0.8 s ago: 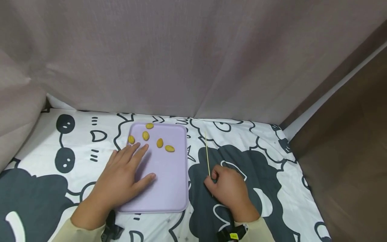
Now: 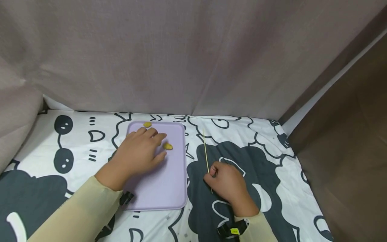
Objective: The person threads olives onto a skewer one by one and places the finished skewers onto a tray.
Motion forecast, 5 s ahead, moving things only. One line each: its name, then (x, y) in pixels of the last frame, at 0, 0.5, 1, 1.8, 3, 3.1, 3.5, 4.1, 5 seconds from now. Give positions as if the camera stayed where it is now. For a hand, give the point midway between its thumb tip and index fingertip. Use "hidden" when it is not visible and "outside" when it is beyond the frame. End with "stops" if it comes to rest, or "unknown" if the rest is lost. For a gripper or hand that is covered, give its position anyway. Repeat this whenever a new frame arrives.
thin bamboo skewer: (207, 163) (208, 163) (209, 161) (209, 159) (186, 155) (186, 156) (182, 162) stops
yellow-green olive: (168, 147) (168, 147) (169, 147) (167, 148) (143, 143) (141, 142) hidden hidden (140, 146)
left hand: (172, 143) (175, 146) (175, 147) (175, 147) (152, 144) (149, 141) (148, 141) (149, 142) (153, 143)
right hand: (217, 175) (218, 175) (219, 174) (221, 171) (212, 167) (211, 167) stops

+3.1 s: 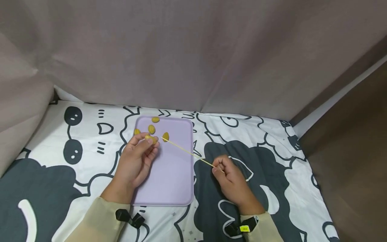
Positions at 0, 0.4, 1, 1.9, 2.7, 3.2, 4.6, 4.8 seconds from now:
thin bamboo skewer: (193, 154) (190, 159) (190, 159) (190, 157) (192, 161) (192, 162) (186, 163) (185, 163)
yellow-green olive: (149, 138) hidden hidden (148, 141) (157, 150) (160, 152) (163, 157) (163, 157)
left hand: (158, 137) (156, 137) (157, 138) (162, 139) (170, 150) (172, 153) (175, 158) (175, 158)

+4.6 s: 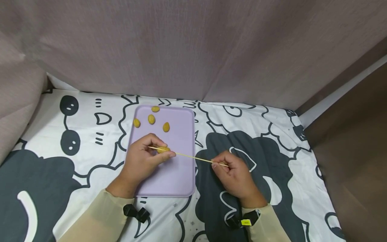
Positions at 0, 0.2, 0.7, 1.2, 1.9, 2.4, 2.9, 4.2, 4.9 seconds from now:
thin bamboo skewer: (187, 156) (186, 156) (184, 157) (183, 157) (179, 159) (177, 159) (173, 159) (166, 164) (161, 165)
yellow-green olive: (163, 150) (163, 150) (164, 152) (166, 153) (167, 155) (169, 156) (171, 158) (178, 164) (180, 166)
left hand: (176, 151) (176, 151) (177, 153) (178, 155) (180, 157) (182, 159) (183, 161) (190, 168) (193, 170)
right hand: (219, 164) (218, 164) (216, 164) (215, 164) (212, 165) (210, 166) (208, 167) (202, 171) (200, 171)

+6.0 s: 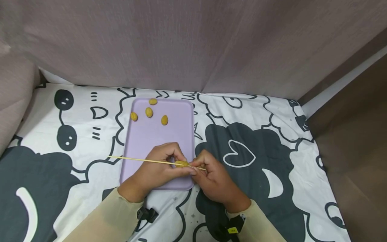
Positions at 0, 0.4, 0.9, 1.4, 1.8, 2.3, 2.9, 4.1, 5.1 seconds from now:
thin bamboo skewer: (157, 161) (157, 162) (156, 163) (158, 161) (156, 148) (174, 131) (192, 117) (186, 121) (177, 133)
yellow-green olive: (181, 164) (182, 164) (182, 166) (182, 164) (178, 159) (197, 146) (206, 138) (203, 141) (200, 147)
yellow-green olive: (164, 120) (164, 120) (164, 120) (164, 120) (164, 120) (164, 120) (166, 121) (163, 129) (142, 118)
left hand: (194, 168) (194, 169) (194, 171) (195, 169) (193, 163) (191, 143) (169, 117) (170, 128) (147, 116)
right hand: (197, 168) (198, 168) (197, 170) (196, 169) (196, 165) (208, 155) (215, 147) (213, 149) (213, 153)

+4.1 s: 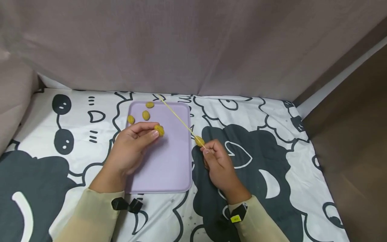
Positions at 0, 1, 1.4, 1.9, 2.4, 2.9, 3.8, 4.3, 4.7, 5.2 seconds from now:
thin bamboo skewer: (182, 123) (173, 134) (173, 136) (173, 138) stops
yellow-green olive: (200, 142) (197, 148) stops
yellow-green olive: (159, 130) (138, 120) (132, 118) (132, 117) (132, 118) (135, 119) (142, 123) (147, 125) (151, 126) (155, 128)
left hand: (166, 129) (143, 118) (138, 116) (138, 116) (138, 115) (142, 117) (148, 122) (150, 125) (155, 128) (159, 131)

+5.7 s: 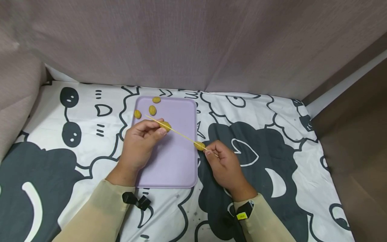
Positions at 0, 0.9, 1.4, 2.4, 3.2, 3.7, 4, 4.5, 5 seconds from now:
thin bamboo skewer: (182, 135) (181, 136) (180, 136) (178, 138) (177, 140) (176, 141) stops
yellow-green olive: (165, 126) (170, 130) (173, 132) (177, 136) (181, 139) (182, 141) stops
left hand: (169, 129) (175, 133) (177, 135) (182, 136) (186, 140) (188, 142) stops

